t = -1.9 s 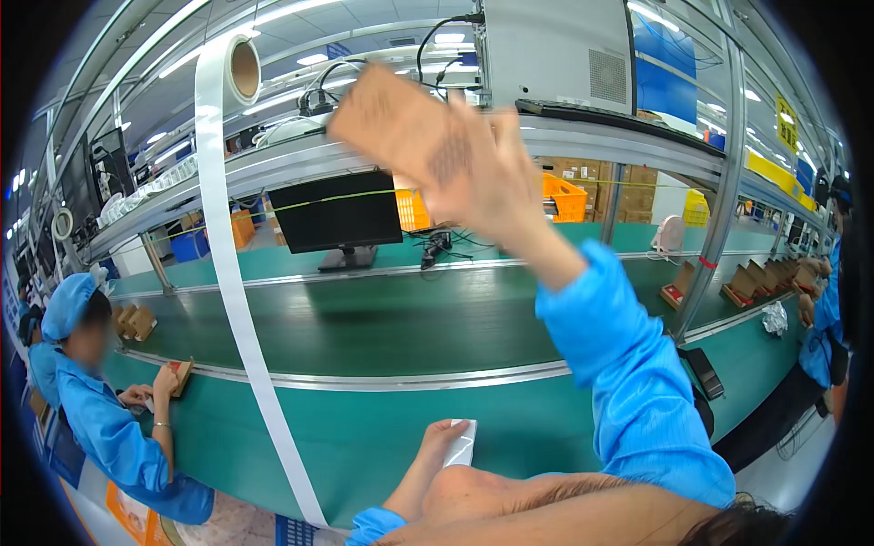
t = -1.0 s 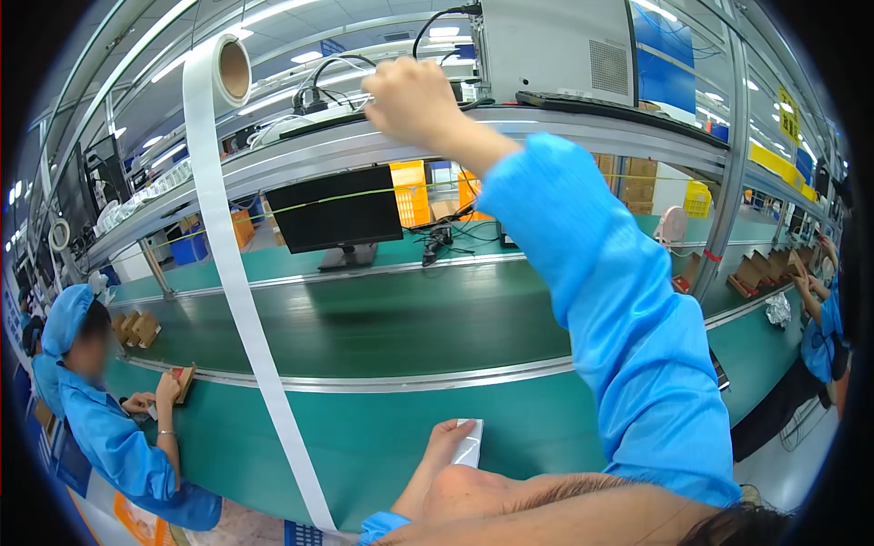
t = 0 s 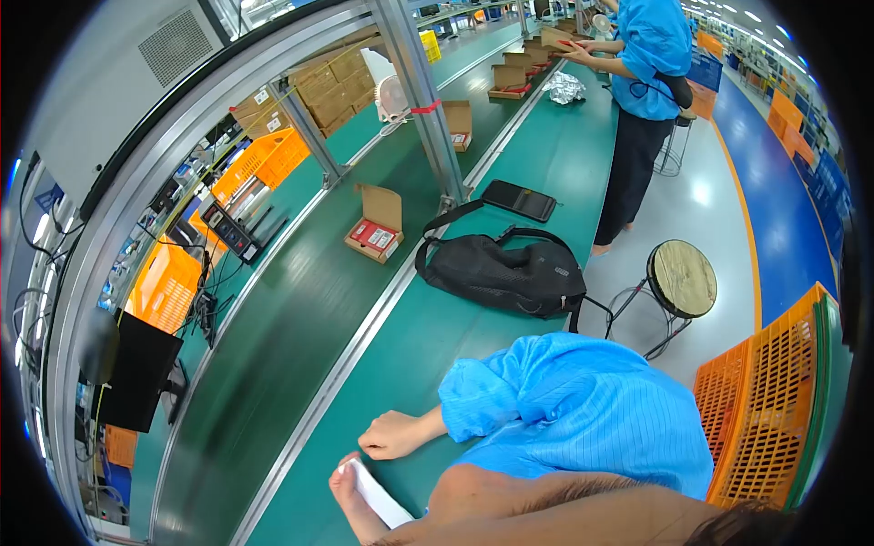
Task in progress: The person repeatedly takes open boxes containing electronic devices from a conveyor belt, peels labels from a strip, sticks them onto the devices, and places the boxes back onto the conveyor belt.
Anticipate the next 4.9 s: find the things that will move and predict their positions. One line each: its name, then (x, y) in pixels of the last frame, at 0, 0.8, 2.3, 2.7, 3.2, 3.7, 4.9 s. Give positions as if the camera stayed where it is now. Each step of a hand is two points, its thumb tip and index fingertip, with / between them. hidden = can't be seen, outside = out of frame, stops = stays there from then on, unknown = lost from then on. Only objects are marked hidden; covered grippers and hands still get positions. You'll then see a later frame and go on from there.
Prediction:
long white label strip: (374, 491) (374, 472) (305, 525) outside outside (231, 533) (366, 533)
open cardboard box with red device: hidden hidden (182, 543) (182, 543) (181, 528) (198, 519) (332, 476)
left hand: (348, 466)/(355, 456) (351, 447)/(360, 437) (272, 504)/(275, 499) outside (188, 536)/(192, 537) (199, 520)/(206, 521) (362, 523)/(355, 516)
right hand: (369, 451)/(376, 450) (369, 439)/(366, 440) (374, 445)/(375, 450) (375, 446)/(374, 452) (380, 466)/(371, 466) (382, 463)/(373, 462) (393, 510)/(367, 504)

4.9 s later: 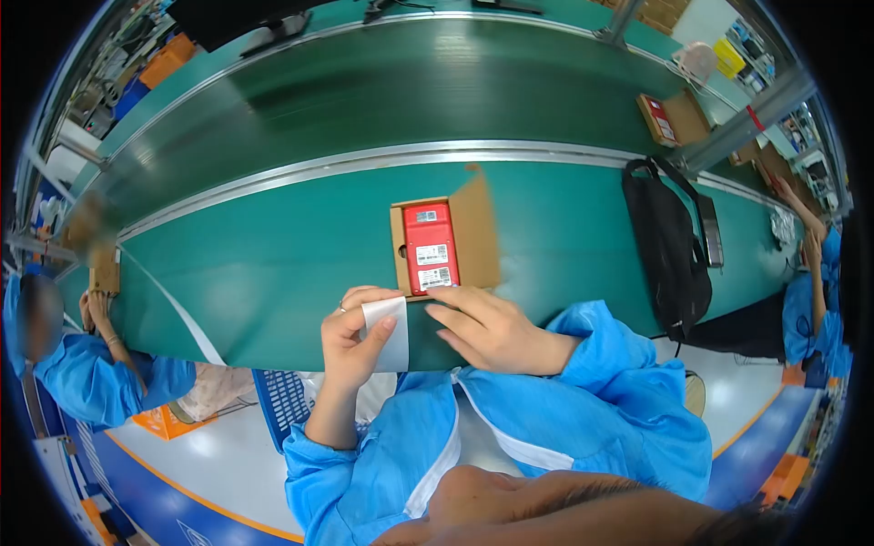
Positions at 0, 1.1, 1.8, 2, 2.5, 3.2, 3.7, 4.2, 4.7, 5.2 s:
long white label strip: (388, 332) (403, 298) (440, 292) (440, 289) (440, 289) (442, 286) (438, 289) (409, 304) stops
open cardboard box with red device: (440, 243) (443, 224) (454, 228) (453, 225) (453, 225) (453, 225) (460, 224) (539, 81) stops
left hand: (395, 317)/(397, 304) (414, 298)/(411, 288) (432, 296)/(429, 283) (431, 291)/(428, 281) (429, 292)/(425, 286) (432, 287)/(428, 287) (431, 287)/(431, 279) (408, 279)/(418, 275) (400, 280)/(407, 274) (399, 280)/(406, 273)
right hand: (447, 334)/(434, 306) (426, 292)/(421, 280) (460, 228)/(461, 228) (446, 224)/(451, 225) (447, 234)/(453, 234) (450, 238)/(454, 235) (520, 208)/(516, 198) (575, 94)/(555, 75) (735, 316)/(735, 305) (744, 349)/(751, 346)

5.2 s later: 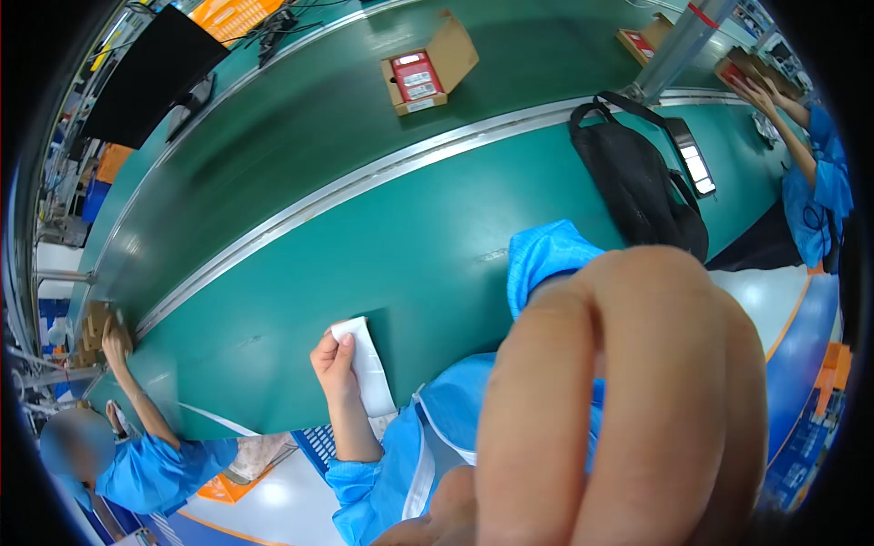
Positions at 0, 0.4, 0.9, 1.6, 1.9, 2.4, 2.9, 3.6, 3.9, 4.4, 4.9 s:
long white label strip: (363, 358) (346, 366) (207, 366) (147, 318) (139, 302) (173, 290) (241, 406) (306, 426) (332, 404) (348, 396) (342, 388)
open cardboard box with red device: hidden (121, 285) (121, 285) (121, 285) (125, 274) (141, 282) (254, 333) (345, 296) (372, 299) stops
left hand: (349, 337)/(355, 326) (328, 340)/(337, 328) (175, 336)/(179, 337) (126, 302)/(127, 306) (118, 288)/(121, 289) (144, 273)/(146, 269) (224, 384)/(224, 374) (303, 411)/(307, 403) (331, 388)/(330, 383) (356, 394)/(346, 388) (345, 381)/(341, 370)
right hand: (658, 498)/(653, 516) (706, 505)/(674, 538) (280, 284)/(285, 297) (304, 349)/(279, 314) (302, 347)/(279, 313) (304, 347)/(278, 315) (311, 399)/(290, 391) (361, 385)/(331, 361) (402, 385)/(372, 368) (361, 390)/(354, 383) (370, 397)/(361, 396)

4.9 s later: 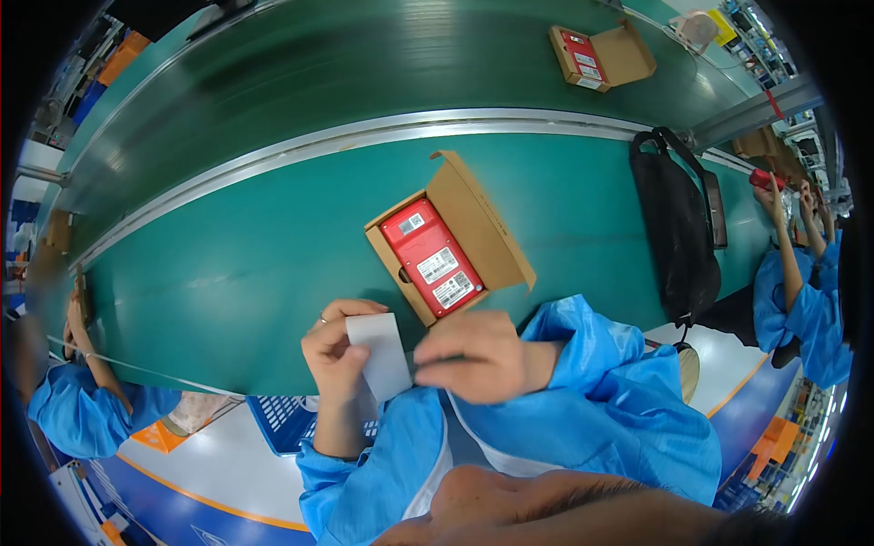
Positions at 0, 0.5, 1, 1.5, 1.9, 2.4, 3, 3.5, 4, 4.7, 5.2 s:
long white label strip: (380, 349) (427, 312) (426, 310) (429, 304) (430, 302) (351, 341) (206, 300) (163, 329) (146, 269) (120, 208) (161, 221)
open cardboard box with red device: (444, 246) (450, 234) (450, 233) (450, 233) (450, 233) (487, 124) (536, 38) stops
open cardboard box with red device: hidden hidden hidden hidden hidden (85, 195) (85, 195) (85, 195) (85, 195) (100, 167) (130, 155)
left hand: (386, 341)/(382, 326) (429, 313)/(426, 300) (429, 310)/(420, 304) (429, 309)/(423, 301) (427, 311)/(424, 300) (348, 303)/(356, 292) (171, 265)/(178, 256) (135, 306)/(141, 301) (126, 241)/(129, 247) (92, 181)/(97, 183) (132, 169)/(138, 170)
right hand: (430, 365)/(423, 363) (454, 241)/(456, 241) (448, 246)/(454, 245) (451, 245)/(454, 244) (482, 251)/(475, 229) (569, 102)/(555, 98) (399, 246)/(384, 208) (402, 251)/(386, 208) (238, 326)/(206, 285) (233, 323)/(205, 282) (234, 321)/(211, 282)

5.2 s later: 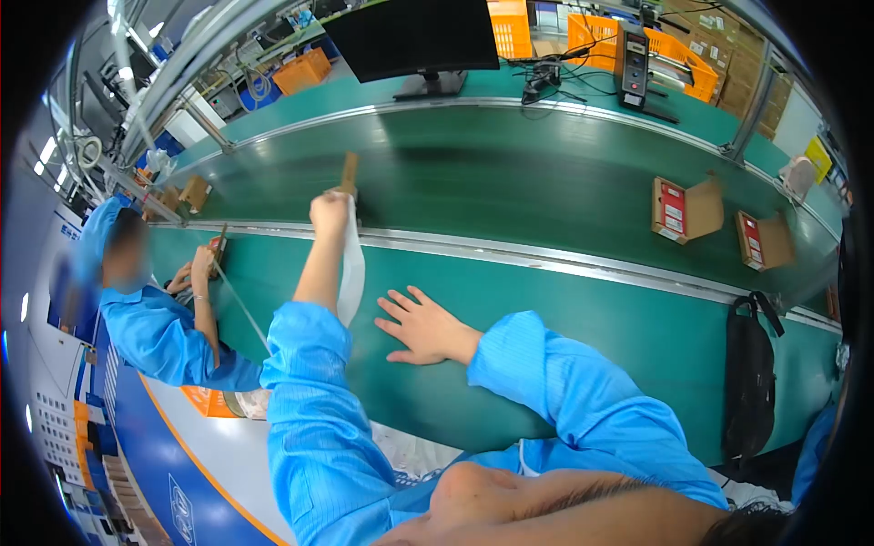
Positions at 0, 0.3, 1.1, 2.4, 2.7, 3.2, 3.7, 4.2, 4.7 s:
long white label strip: (352, 248) (417, 335) (533, 442) (526, 424) (525, 428) (523, 431) (546, 421) (559, 422) (560, 421)
open cardboard box with red device: (347, 182) (459, 265) (594, 376) (594, 376) (594, 376) (594, 376) (594, 375) (595, 373) (666, 215)
left hand: (344, 193)/(346, 197) (431, 275)/(438, 284) (541, 441)/(538, 432) (537, 425)/(532, 420) (536, 428)/(529, 425) (539, 436)/(523, 428) (551, 424)/(552, 415) (557, 425)/(565, 412) (557, 426)/(560, 415)
right hand: (392, 356)/(383, 318) (438, 393)/(426, 376) (552, 456)/(557, 435) (546, 424)/(550, 416) (547, 425)/(551, 419) (545, 428)/(550, 422) (568, 433)/(571, 429) (596, 377)/(600, 376) (595, 379)/(599, 379)

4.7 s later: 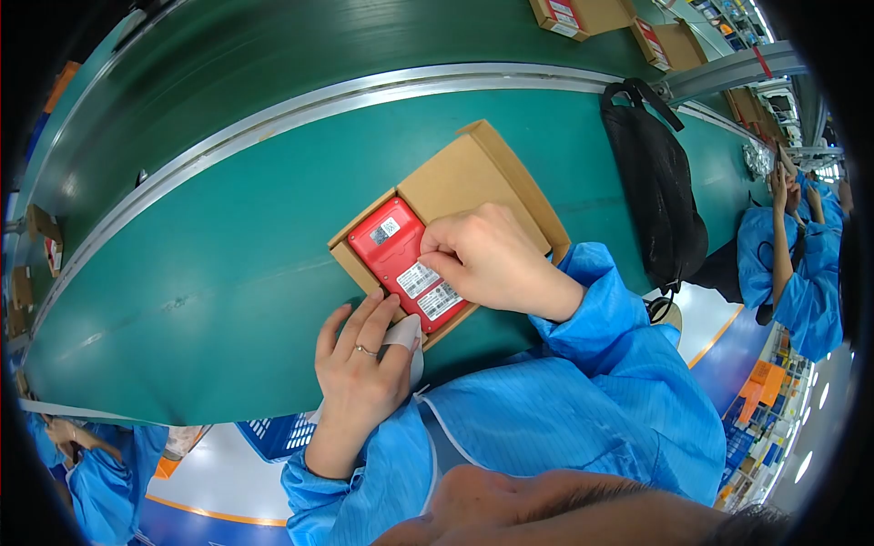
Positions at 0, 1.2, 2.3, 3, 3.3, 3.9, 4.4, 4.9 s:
long white label strip: (407, 337) (345, 377) (64, 234) (163, 402) (259, 443) outside (336, 400) (331, 406)
open cardboard box with red device: (45, 240) (45, 240) (37, 212) (190, 252) (190, 252) (267, 283) (335, 313) (342, 287)
left hand: (407, 343)/(401, 332) (334, 350)/(337, 329) (36, 224)/(42, 220) (110, 375)/(120, 341) (235, 437)/(246, 405) outside (337, 389)/(332, 385) (350, 402)/(337, 397)
right hand: (429, 257)/(437, 254) (421, 101)/(419, 59) (369, 222)/(336, 187) (326, 348)/(301, 343) (312, 342)/(288, 312) (345, 326)/(326, 314) (391, 383)/(373, 368) (355, 401)/(344, 389)

